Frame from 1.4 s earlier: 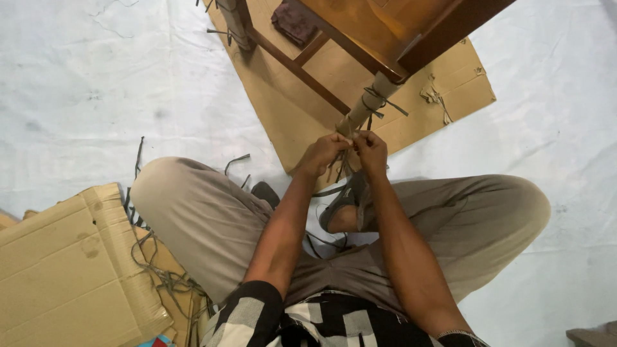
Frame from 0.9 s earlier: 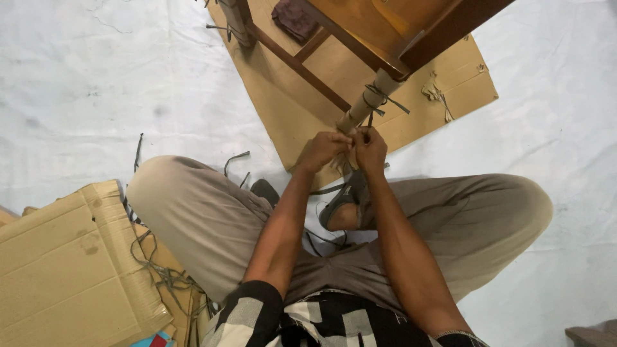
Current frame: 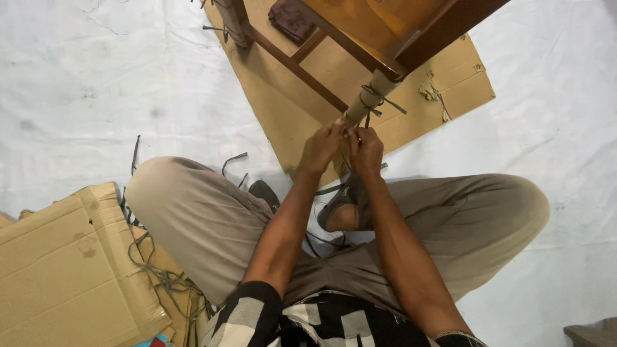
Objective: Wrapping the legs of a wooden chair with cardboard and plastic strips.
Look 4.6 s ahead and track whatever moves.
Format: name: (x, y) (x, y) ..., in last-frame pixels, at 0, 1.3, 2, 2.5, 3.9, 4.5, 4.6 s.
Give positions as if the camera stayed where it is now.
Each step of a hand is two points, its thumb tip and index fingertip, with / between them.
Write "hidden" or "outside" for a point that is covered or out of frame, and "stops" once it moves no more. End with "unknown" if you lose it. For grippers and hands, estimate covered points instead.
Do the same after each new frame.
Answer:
dark plastic strip: (349, 130) (354, 119) (352, 117) (351, 126) (352, 121) (357, 116) (357, 114)
left hand: (341, 121)/(341, 132) (338, 130)/(334, 130) (333, 126)/(331, 126) (352, 136)/(351, 132) (347, 128)/(348, 123) (351, 122)/(352, 122) (352, 122)/(352, 123)
right hand: (351, 132)/(351, 133) (374, 124)/(373, 126) (373, 118)/(375, 125) (353, 137)/(348, 139) (354, 129)/(355, 127) (358, 125)/(360, 125) (362, 124)/(365, 122)

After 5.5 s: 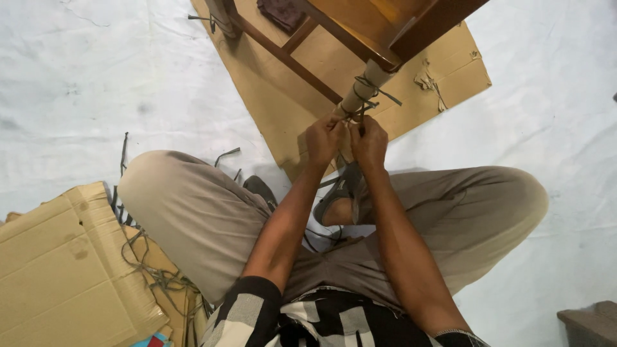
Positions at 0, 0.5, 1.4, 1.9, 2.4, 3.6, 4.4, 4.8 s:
dark plastic strip: (217, 158) (217, 158) (217, 158) (217, 158) (217, 158) (263, 124) (331, 131) (376, 127)
left hand: (340, 124)/(343, 122) (342, 126)/(344, 126) (327, 150)/(327, 145) (299, 156)/(300, 151) (250, 165)/(248, 162) (261, 118)/(259, 119) (311, 119)/(307, 119) (314, 114)/(311, 113)
right hand: (352, 124)/(356, 123) (369, 115)/(367, 116) (369, 122)/(363, 126) (328, 152)/(330, 154) (305, 162)/(305, 162) (297, 120)/(294, 119) (349, 139)/(350, 145) (380, 137)/(377, 142)

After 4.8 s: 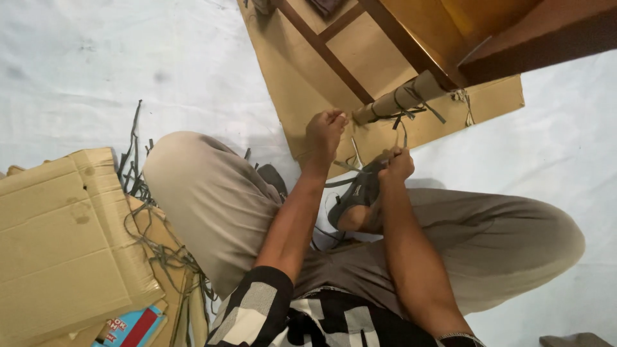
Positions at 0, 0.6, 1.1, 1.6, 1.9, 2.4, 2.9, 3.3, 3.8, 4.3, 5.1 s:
dark plastic strip: (403, 135) (394, 140) (395, 142) (372, 118) (368, 116) (365, 118) stops
left hand: (345, 116)/(341, 113) (358, 122)/(350, 99) (351, 115)/(356, 106) (357, 114)/(356, 111) (360, 117)/(357, 114) (357, 122)/(356, 119) (364, 125)/(362, 122) (361, 130)/(361, 127) (360, 134)/(360, 132) (357, 137)/(358, 129) (360, 122)/(357, 123)
right hand: (405, 146)/(402, 150) (397, 120)/(395, 116) (403, 111)/(407, 101) (402, 108)/(395, 113) (382, 118)/(380, 124) (374, 125)/(370, 128) (362, 133)/(357, 135) (360, 139)/(356, 138) (362, 127)/(367, 126) stops

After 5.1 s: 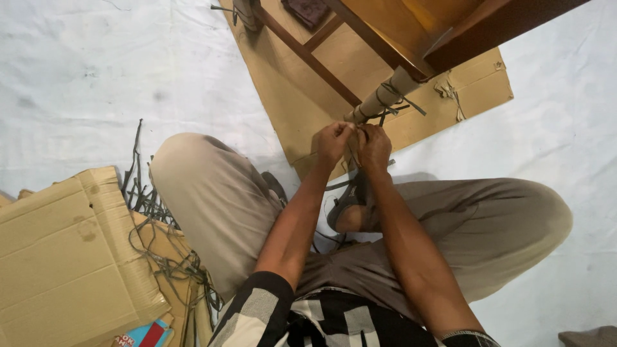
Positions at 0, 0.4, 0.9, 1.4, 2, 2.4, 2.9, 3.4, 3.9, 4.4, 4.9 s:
left hand: (352, 127)/(351, 129) (348, 123)/(350, 124) (353, 127)/(351, 123) (347, 134)/(344, 132) (346, 134)/(343, 134) (342, 125)/(343, 121) (339, 125)/(339, 120) (343, 133)/(344, 134) (353, 129)/(353, 127) (353, 120)/(351, 124) (353, 119)/(351, 124)
right hand: (358, 131)/(359, 130) (358, 131)/(358, 131) (359, 130)/(359, 129) (355, 134)/(357, 129) (370, 128)/(369, 128) (373, 122)/(378, 126) (367, 127)/(366, 121) (358, 128)/(358, 123) (356, 127)/(357, 122) (356, 127)/(355, 123) (355, 128)/(356, 129)

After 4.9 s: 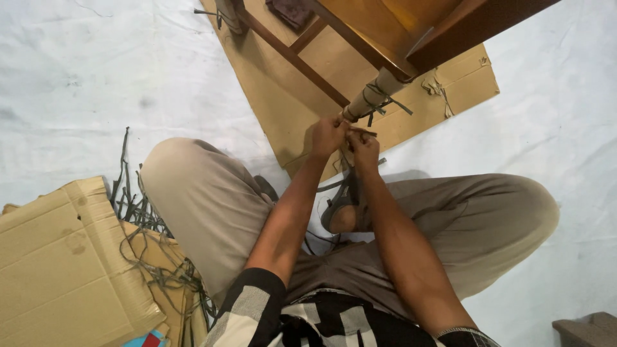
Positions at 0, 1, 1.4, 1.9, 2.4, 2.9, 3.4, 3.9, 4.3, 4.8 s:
left hand: (346, 123)/(344, 128) (346, 125)/(345, 126) (344, 126)/(340, 122) (339, 121)/(337, 122) (338, 110)/(333, 114) (346, 119)/(348, 115) (338, 116)/(340, 111) (312, 128)/(313, 126) (270, 146)/(273, 142) (247, 173)/(243, 172)
right hand: (348, 133)/(349, 133) (351, 127)/(350, 125) (348, 128)/(347, 123) (350, 128)/(352, 124) (358, 128)/(360, 134) (351, 136)/(352, 138) (347, 146)/(347, 146) (323, 161)/(323, 159) (304, 168)/(304, 166) (294, 170)/(293, 167)

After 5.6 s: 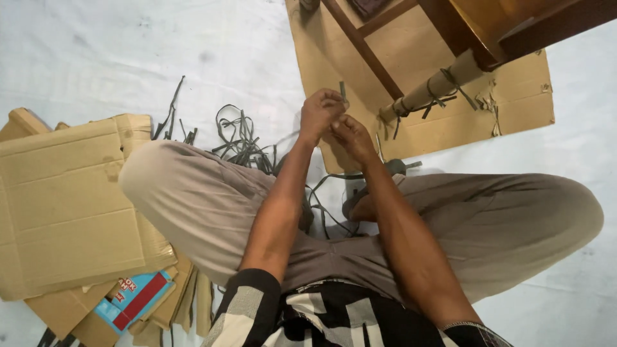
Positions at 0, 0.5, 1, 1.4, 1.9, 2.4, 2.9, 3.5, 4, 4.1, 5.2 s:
dark plastic strip: (342, 104) (350, 116) (355, 106) (360, 117) (371, 119) (365, 121) (369, 129) (455, 119) (402, 94) (400, 95) (379, 124)
left hand: (343, 108)/(341, 98) (324, 123)/(326, 121) (329, 119)/(336, 113) (353, 118)/(355, 112) (368, 118)/(367, 115) (370, 112)/(368, 110) (364, 131)/(368, 128) (372, 113)/(371, 102) (381, 109)/(381, 90) (383, 106)/(382, 106) (373, 128)/(373, 130)
right hand: (333, 125)/(334, 123) (391, 109)/(389, 117) (370, 120)/(373, 123) (359, 122)/(353, 116) (381, 114)/(373, 119) (361, 121)/(358, 126) (384, 128)/(383, 136) (473, 105)/(459, 112) (436, 97)/(429, 102) (431, 97)/(427, 101) (390, 133)/(386, 135)

